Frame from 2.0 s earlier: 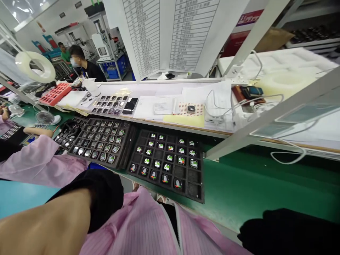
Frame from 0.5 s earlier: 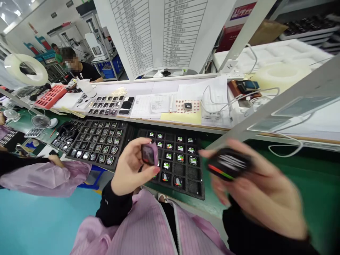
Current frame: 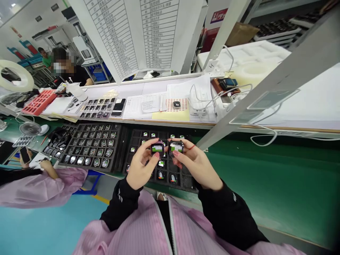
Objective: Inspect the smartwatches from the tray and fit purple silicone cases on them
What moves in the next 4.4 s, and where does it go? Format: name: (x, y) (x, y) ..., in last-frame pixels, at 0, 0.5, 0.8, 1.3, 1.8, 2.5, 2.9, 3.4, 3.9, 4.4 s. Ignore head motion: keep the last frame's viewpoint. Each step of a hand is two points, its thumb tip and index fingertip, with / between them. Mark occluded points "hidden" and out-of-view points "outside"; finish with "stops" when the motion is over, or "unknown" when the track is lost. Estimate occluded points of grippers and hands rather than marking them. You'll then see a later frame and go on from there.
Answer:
purple-edged smartwatch: (158, 148) (167, 146) (163, 149) (156, 145) (148, 146) (120, 156) (112, 158) (122, 151) (130, 148) (131, 156)
black smartwatch: (176, 147) (180, 144) (178, 144) (173, 140) (172, 139) (162, 141) (150, 144) (149, 144) (161, 150) (173, 163)
left hand: (159, 154)/(158, 140) (160, 147)/(161, 135) (159, 149)/(158, 135) (160, 147)/(151, 129) (156, 145)/(150, 130) (143, 145)/(143, 135) (137, 151)/(132, 138) (135, 147)/(133, 138) (134, 152)/(132, 147) (133, 157)/(133, 155)
right hand: (171, 150)/(168, 141) (186, 139)/(172, 136) (185, 138)/(171, 135) (178, 141)/(163, 130) (170, 149)/(163, 131) (162, 145)/(158, 134) (148, 151)/(144, 136) (148, 147)/(142, 137) (159, 156)/(159, 145) (171, 168)/(173, 159)

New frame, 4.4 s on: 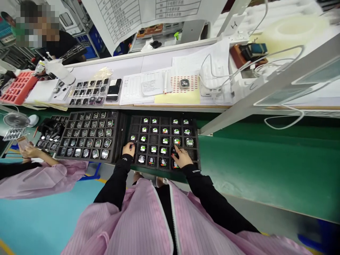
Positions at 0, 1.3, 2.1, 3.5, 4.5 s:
black smartwatch: (175, 150) hidden (179, 157) hidden hidden
black smartwatch: (164, 151) (163, 150) (161, 151) (168, 152) (178, 157)
left hand: (133, 146)/(132, 144) (153, 157)/(152, 149) (164, 159)/(158, 142) (171, 162)/(167, 143) (147, 151)/(145, 145)
right hand: (174, 155)/(175, 146) (162, 146)/(163, 148) (168, 159)/(167, 155) (177, 147)/(163, 145) (180, 151)/(172, 150)

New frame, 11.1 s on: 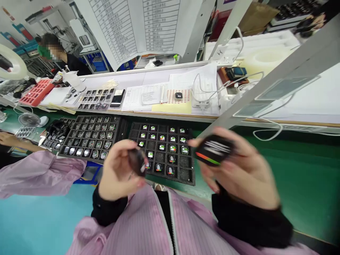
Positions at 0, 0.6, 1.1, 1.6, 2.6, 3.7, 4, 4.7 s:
black smartwatch: (215, 150) (176, 147) (170, 149) (166, 146) (167, 139) (168, 135) (167, 137) (164, 138)
black smartwatch: (138, 161) (159, 148) (153, 151) (151, 149) (148, 143) (147, 135) (148, 136) (146, 139)
left hand: (150, 173)/(139, 141) (160, 152)/(160, 140) (152, 153)/(153, 142) (154, 155)/(151, 141) (153, 149)/(149, 133) (153, 141)/(147, 125) (154, 142)/(148, 125) (151, 145)/(146, 129)
right hand: (211, 161)/(195, 134) (172, 149)/(169, 140) (168, 153)/(164, 139) (164, 153)/(161, 138) (166, 140)/(161, 132) (166, 144)/(160, 125) (165, 143)/(160, 127) (163, 143)/(157, 130)

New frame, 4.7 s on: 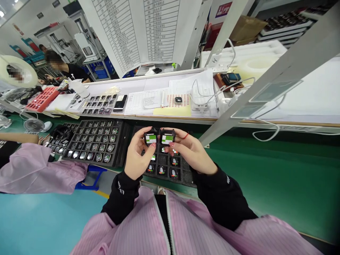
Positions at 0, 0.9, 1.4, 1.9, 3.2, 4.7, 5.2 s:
black smartwatch: (167, 137) (166, 149) (168, 160) (161, 160) stops
black smartwatch: (151, 138) (140, 150) (141, 158) (141, 157) (125, 144) hidden hidden
smartwatch with purple case: hidden hidden hidden hidden (121, 90) (124, 133) (137, 138)
left hand: (156, 144)/(151, 129) (145, 153)/(141, 145) (143, 162)/(141, 154) (143, 166)/(138, 155) (106, 147)/(113, 145) (119, 133)/(129, 129) (135, 140)/(139, 130)
right hand: (168, 142)/(161, 130) (164, 154)/(164, 144) (164, 163)/(166, 156) (170, 161)/(170, 157) (122, 92)/(125, 86) (127, 140)/(119, 127) (139, 144)/(130, 134)

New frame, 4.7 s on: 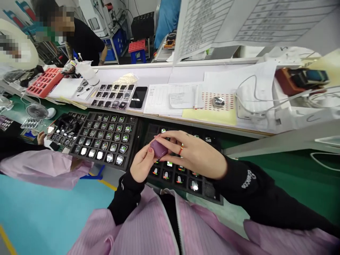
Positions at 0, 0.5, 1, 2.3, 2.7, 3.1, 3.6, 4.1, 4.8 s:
smartwatch with purple case: (158, 148) (178, 158) (189, 165) (179, 163) (176, 165) (175, 166) (187, 168) (192, 171) (196, 166)
left hand: (152, 148)/(163, 140) (178, 162)/(176, 142) (190, 171)/(193, 152) (187, 174)/(175, 148) (184, 173)/(174, 150) (179, 170)/(175, 150) (195, 180)/(192, 157) (194, 180)/(197, 162) (190, 184)/(186, 154)
right hand: (162, 158)/(152, 139) (182, 168)/(168, 150) (193, 177)/(176, 156) (193, 176)/(173, 153) (191, 179)/(170, 156) (187, 180)/(168, 157) (190, 165)/(171, 155) (189, 171)/(181, 171) (202, 179)/(179, 148)

